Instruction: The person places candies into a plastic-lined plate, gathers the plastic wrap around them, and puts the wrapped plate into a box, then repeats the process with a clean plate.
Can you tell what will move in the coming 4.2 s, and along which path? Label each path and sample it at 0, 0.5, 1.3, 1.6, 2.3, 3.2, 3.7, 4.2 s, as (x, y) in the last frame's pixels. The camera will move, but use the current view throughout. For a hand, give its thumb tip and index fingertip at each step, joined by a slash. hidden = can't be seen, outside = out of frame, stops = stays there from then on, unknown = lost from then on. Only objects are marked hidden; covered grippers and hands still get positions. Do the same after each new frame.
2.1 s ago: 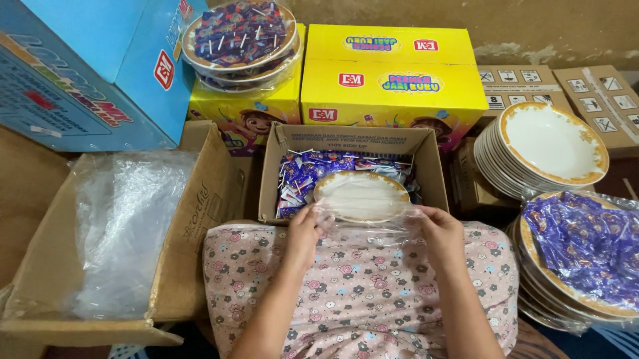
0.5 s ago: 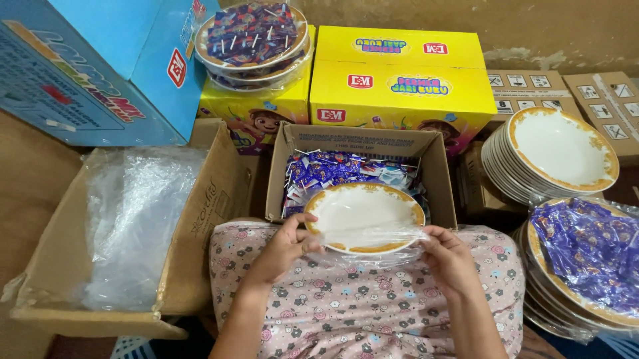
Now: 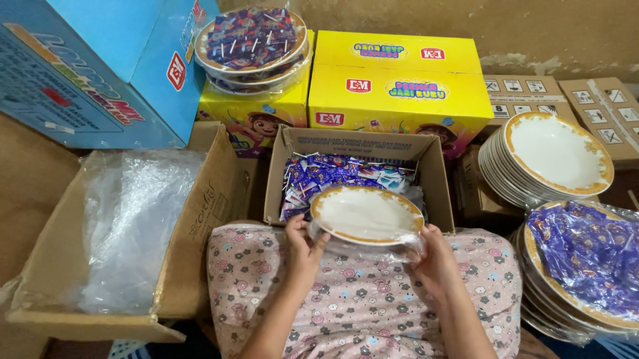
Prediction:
white plate with gold rim: (366, 214) (368, 215) (361, 213) (360, 214) (364, 196) (377, 115) (364, 120) (364, 120)
clear plastic bag: (365, 237) (367, 231) (362, 230) (361, 225) (373, 205) (391, 125) (366, 131) (366, 131)
left hand: (325, 237)/(302, 218) (307, 226)/(314, 226) (317, 219)/(317, 227) (312, 204)/(303, 191) (358, 183)/(362, 179) (382, 101)/(382, 99) (365, 173)/(365, 168) (333, 243)/(334, 232)
right hand: (420, 232)/(417, 235) (405, 246)/(410, 230) (412, 228)/(407, 236) (413, 221)/(405, 225) (421, 228)/(420, 213) (414, 145)/(418, 124) (389, 193)/(382, 194) (352, 237)/(355, 235)

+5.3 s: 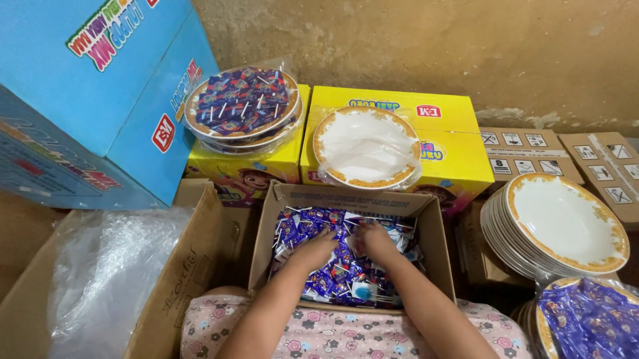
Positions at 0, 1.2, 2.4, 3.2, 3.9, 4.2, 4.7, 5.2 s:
purple wrapped lollipop: hidden (371, 172) (371, 172) (371, 172) (367, 151) (364, 139) (359, 135) (359, 135)
purple wrapped lollipop: hidden hidden (353, 177) (352, 173) (342, 147) (341, 140) stops
purple wrapped lollipop: hidden hidden (392, 179) (393, 175) (391, 145) (389, 136) (383, 132) (380, 135)
left hand: (332, 254)/(339, 239) (337, 236)/(342, 233) (355, 192)/(365, 186) (338, 223)/(344, 214) (380, 190)/(371, 177) (378, 180)/(367, 171) (367, 172)/(361, 163) (333, 252)/(335, 245)
right hand: (354, 245)/(355, 234) (376, 224)/(365, 210) (392, 191)/(393, 185) (386, 185)/(389, 176) (372, 177)/(369, 170) (371, 169)/(369, 159) (371, 169)/(364, 156) (371, 252)/(364, 248)

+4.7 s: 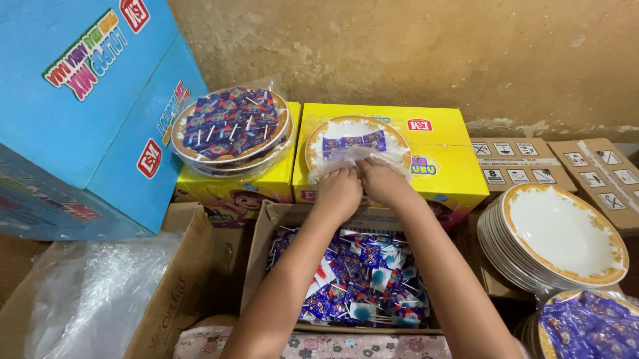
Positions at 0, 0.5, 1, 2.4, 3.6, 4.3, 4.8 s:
left hand: (360, 181)/(355, 172) (330, 261)/(332, 254) (323, 265)/(331, 261) (323, 284)/(319, 253) (323, 264)/(322, 264) (331, 250)/(333, 247) (321, 242)/(322, 229)
right hand: (364, 177)/(357, 165) (368, 260)/(362, 257) (338, 279)/(344, 263) (357, 269)/(352, 267) (345, 171)/(341, 170) (346, 248)/(346, 243) (363, 191)/(366, 194)

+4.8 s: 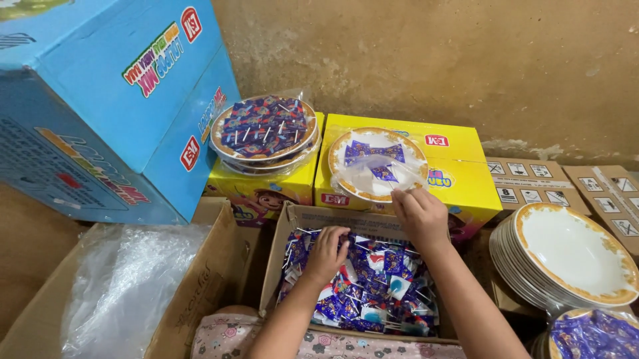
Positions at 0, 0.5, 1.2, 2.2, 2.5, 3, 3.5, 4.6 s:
purple wrapped lollipop: (382, 172) (370, 152) stops
purple wrapped lollipop: hidden hidden hidden (349, 244) (376, 210) (388, 164) (388, 161) hidden
left hand: (346, 243)/(348, 230) (348, 270)/(352, 256) (343, 270)/(344, 268) (347, 247)/(345, 239) (335, 233)/(338, 233) (343, 243)/(347, 242) (338, 264)/(340, 262) (331, 261)/(333, 258)
right hand: (393, 195)/(396, 197) (383, 174)/(385, 172) (364, 281)/(365, 278) (373, 247)/(373, 243) (406, 231)/(408, 228) (406, 175)/(408, 179) (379, 218)/(378, 212) (395, 183)/(395, 184)

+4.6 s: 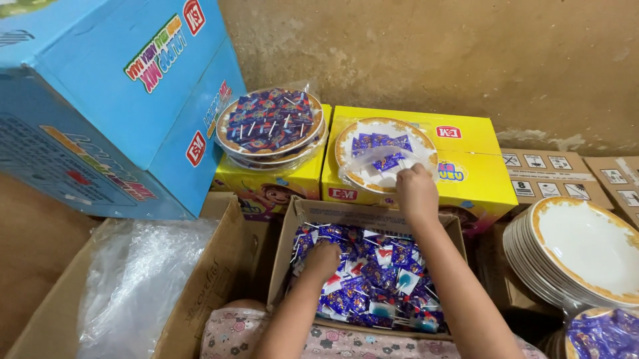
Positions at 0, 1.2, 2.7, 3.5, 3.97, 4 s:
left hand: (337, 257)/(338, 255) (337, 259)/(341, 258) (341, 235)/(346, 230) (344, 246)/(348, 240) (346, 262)/(349, 258) (346, 263)/(348, 259)
right hand: (402, 179)/(402, 180) (383, 255)/(386, 255) (409, 176)/(416, 181) (384, 176)/(386, 166) (403, 249)/(407, 248) (405, 251)/(409, 251)

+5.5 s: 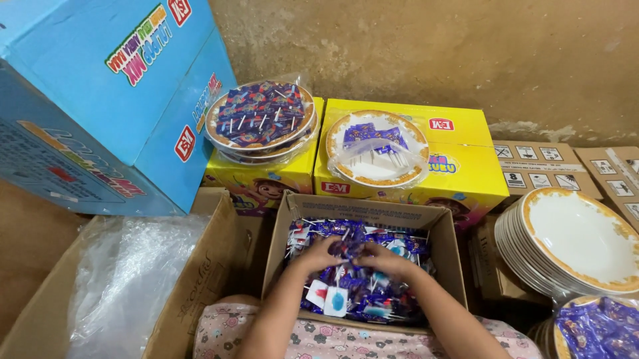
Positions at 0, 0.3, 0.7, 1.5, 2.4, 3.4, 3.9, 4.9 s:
purple wrapped lollipop: hidden hidden hidden hidden (353, 231) (369, 161) (370, 147) (366, 148)
left hand: (341, 266)/(340, 240) (326, 227)/(329, 223) (311, 236)/(307, 224) (346, 240)/(354, 225) (346, 239)/(346, 236) (366, 183)/(364, 184) (347, 156)/(350, 156) (348, 231)/(344, 221)
right hand: (352, 262)/(354, 254) (379, 236)/(379, 236) (367, 255)/(367, 244) (368, 242)/(367, 225) (360, 251)/(355, 238) (346, 278)/(344, 273) (341, 284)/(345, 278) (373, 231)/(373, 227)

